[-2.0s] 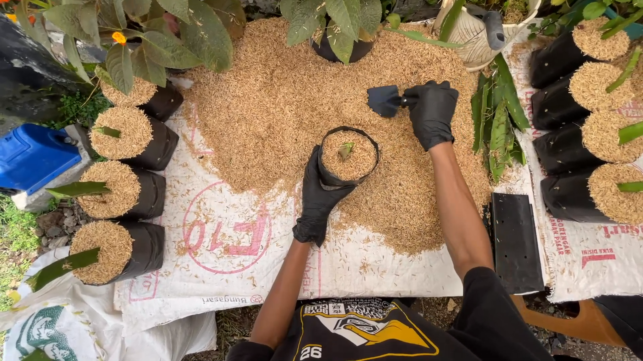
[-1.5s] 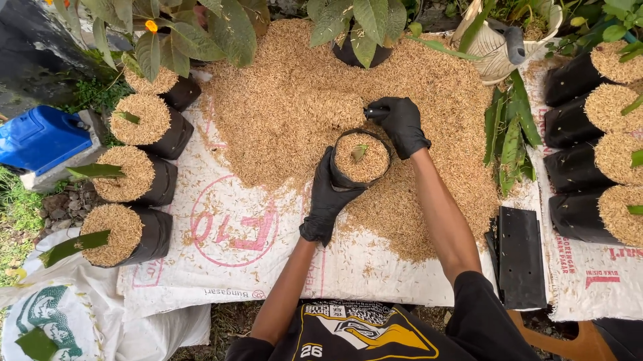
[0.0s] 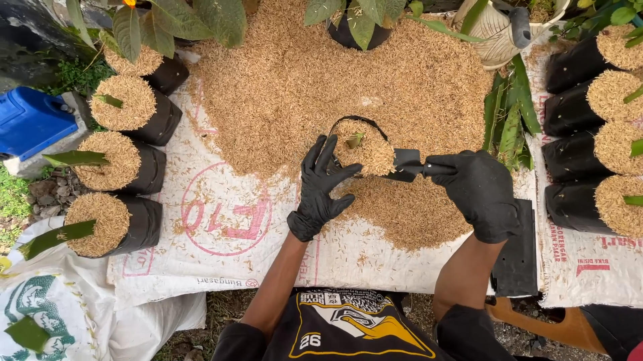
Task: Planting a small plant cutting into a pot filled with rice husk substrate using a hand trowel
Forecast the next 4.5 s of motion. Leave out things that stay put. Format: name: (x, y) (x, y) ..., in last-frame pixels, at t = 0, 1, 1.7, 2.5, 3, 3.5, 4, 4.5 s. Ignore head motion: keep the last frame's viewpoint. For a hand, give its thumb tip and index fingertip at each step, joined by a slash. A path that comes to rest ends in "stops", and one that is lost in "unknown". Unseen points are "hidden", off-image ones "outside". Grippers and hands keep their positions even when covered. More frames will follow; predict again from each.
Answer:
black hand trowel: (404, 164) (411, 149) (447, 147) (446, 123) (436, 105) (449, 119) (456, 131) (439, 148)
left hand: (362, 196)/(360, 161) (334, 163)/(343, 146) (337, 148)/(350, 130) (341, 131)/(334, 109) (351, 126)/(346, 103) (352, 127)/(350, 109) stops
right hand: (426, 174)/(424, 155) (442, 146)/(447, 130) (392, 132)/(396, 120) (399, 107)/(403, 101) (373, 107)/(379, 108) (387, 112)/(397, 114) (387, 117)/(396, 128) (388, 133)/(399, 129)

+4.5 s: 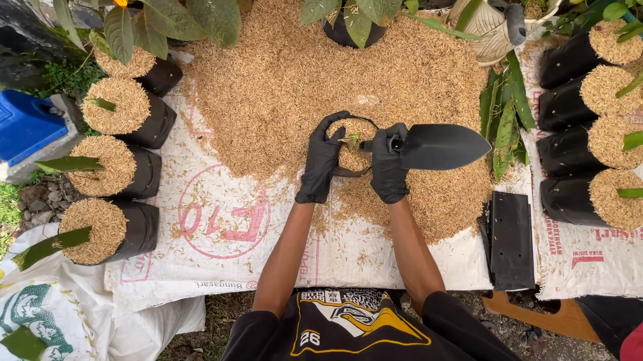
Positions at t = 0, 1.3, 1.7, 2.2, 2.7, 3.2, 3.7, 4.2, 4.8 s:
black hand trowel: (434, 146) (437, 117) (448, 117) (434, 150) (437, 128) (451, 111) (429, 104) (349, 94) (374, 99)
left hand: (344, 127)/(347, 112) (344, 130)/(341, 102) (348, 120)/(348, 101) (348, 120)/(350, 105) (349, 119)/(352, 106) (353, 121)/(355, 110) (338, 144)/(321, 115) (362, 179)/(323, 128) (362, 179)/(325, 130)
right hand: (382, 132)/(393, 129) (370, 120)/(370, 120) (381, 111)/(377, 122) (380, 142)/(394, 132) (379, 130)/(381, 138) (389, 106)/(393, 115) (436, 124)/(447, 126) (369, 101)/(363, 89) (392, 113)/(399, 95)

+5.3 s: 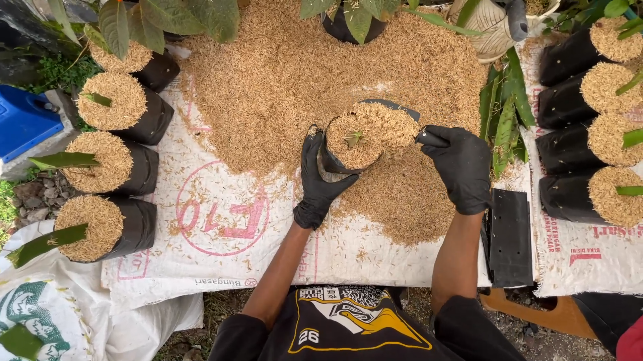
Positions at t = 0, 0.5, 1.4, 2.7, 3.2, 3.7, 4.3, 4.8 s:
black hand trowel: (398, 126) (384, 168) (398, 128) (440, 146) (442, 141) (435, 114) (445, 151) (426, 175)
left hand: (358, 174)/(320, 134) (343, 175)/(333, 145) (336, 146)/(340, 121) (362, 168)/(339, 114) (352, 161)/(342, 112) (356, 158)/(334, 108) (346, 119)/(357, 112) (347, 144)/(330, 106)
right hand: (421, 147)/(429, 127) (414, 190)/(416, 164) (441, 161)/(447, 137) (404, 135)/(411, 135) (400, 128)/(405, 126) (381, 113)/(382, 115) (378, 137)/(380, 137) (362, 148)/(371, 145)

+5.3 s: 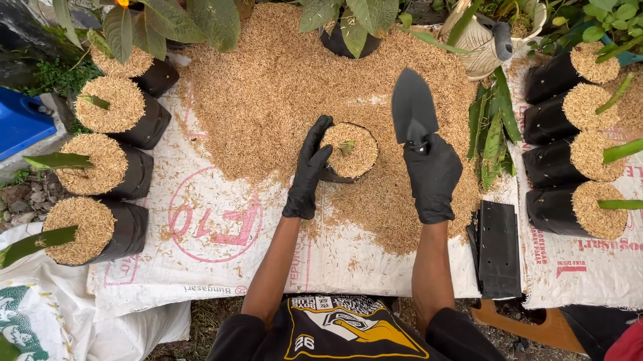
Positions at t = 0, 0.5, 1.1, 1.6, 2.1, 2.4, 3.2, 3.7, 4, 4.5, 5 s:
black hand trowel: (415, 115) (378, 149) (374, 190) (416, 145) (411, 99) (338, 99) (365, 118) (403, 170) (382, 174) (391, 135) (406, 159)
left hand: (338, 149)/(327, 116) (363, 135)/(367, 119) (360, 135)/(369, 117) (341, 138)/(341, 104) (348, 188)/(315, 136) (346, 185)/(317, 137) (347, 183)/(313, 138) (328, 175)/(329, 162) (329, 181)/(327, 156) (320, 157)/(323, 126) (323, 165)/(331, 152)
right hand: (399, 147)/(416, 144) (387, 180)/(400, 138) (384, 217)/(369, 182) (425, 183)/(429, 131) (427, 106)/(430, 103) (345, 111)/(343, 103) (392, 127)/(391, 109) (433, 179)/(429, 164) (412, 183)/(411, 167) (430, 151)/(427, 132) (440, 173)/(437, 153)

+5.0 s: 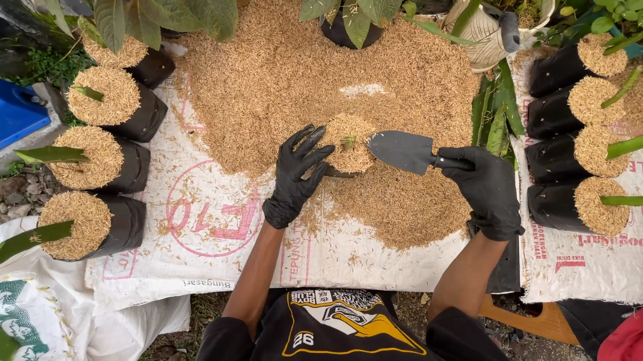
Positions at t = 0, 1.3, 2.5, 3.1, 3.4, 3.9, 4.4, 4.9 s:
black hand trowel: (412, 153) (379, 130) (367, 188) (351, 181) (416, 147) (360, 116) (376, 100) (386, 102)
left hand: (326, 160)/(335, 146) (340, 127)/(360, 113) (355, 122)/(352, 93) (343, 148)/(334, 97) (341, 129)/(338, 104) (348, 125)/(337, 99) (333, 109)/(333, 93) (353, 119)/(351, 101)
right hand: (447, 167)/(444, 146) (397, 156)/(388, 128) (375, 219)/(369, 189) (364, 206)/(353, 175) (427, 177)/(439, 129) (388, 128)/(372, 85) (396, 124)/(398, 75) (396, 135)/(410, 90)

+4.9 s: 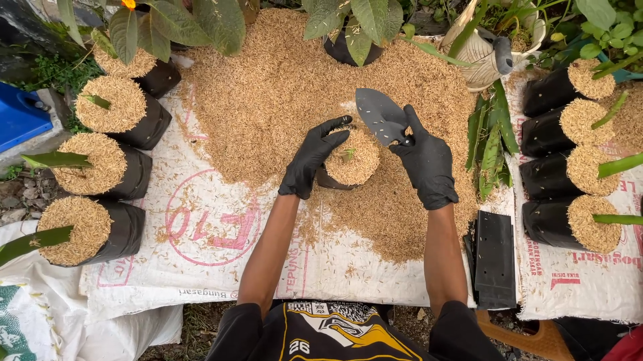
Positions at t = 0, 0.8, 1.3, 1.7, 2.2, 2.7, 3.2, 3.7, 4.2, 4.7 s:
black hand trowel: (384, 118) (365, 136) (393, 149) (373, 159) (374, 184) (394, 174) (348, 127) (344, 128) (447, 153) (422, 170)
left hand: (351, 134)/(350, 117) (359, 137)/(359, 121) (358, 139)/(365, 120) (362, 148)/(364, 126) (362, 143)/(365, 123) (345, 141)/(341, 110) (341, 138)/(334, 122) (346, 142)/(339, 127) (329, 152)/(339, 141) (334, 162)/(342, 157)
right hand: (393, 150)/(407, 108) (380, 165)/(372, 137) (393, 183)/(391, 159) (368, 196)/(377, 171) (380, 219)/(375, 193) (402, 205)/(417, 152) (372, 142)/(362, 101) (376, 136)/(355, 100) (392, 141)/(395, 133) (373, 150)/(372, 147)

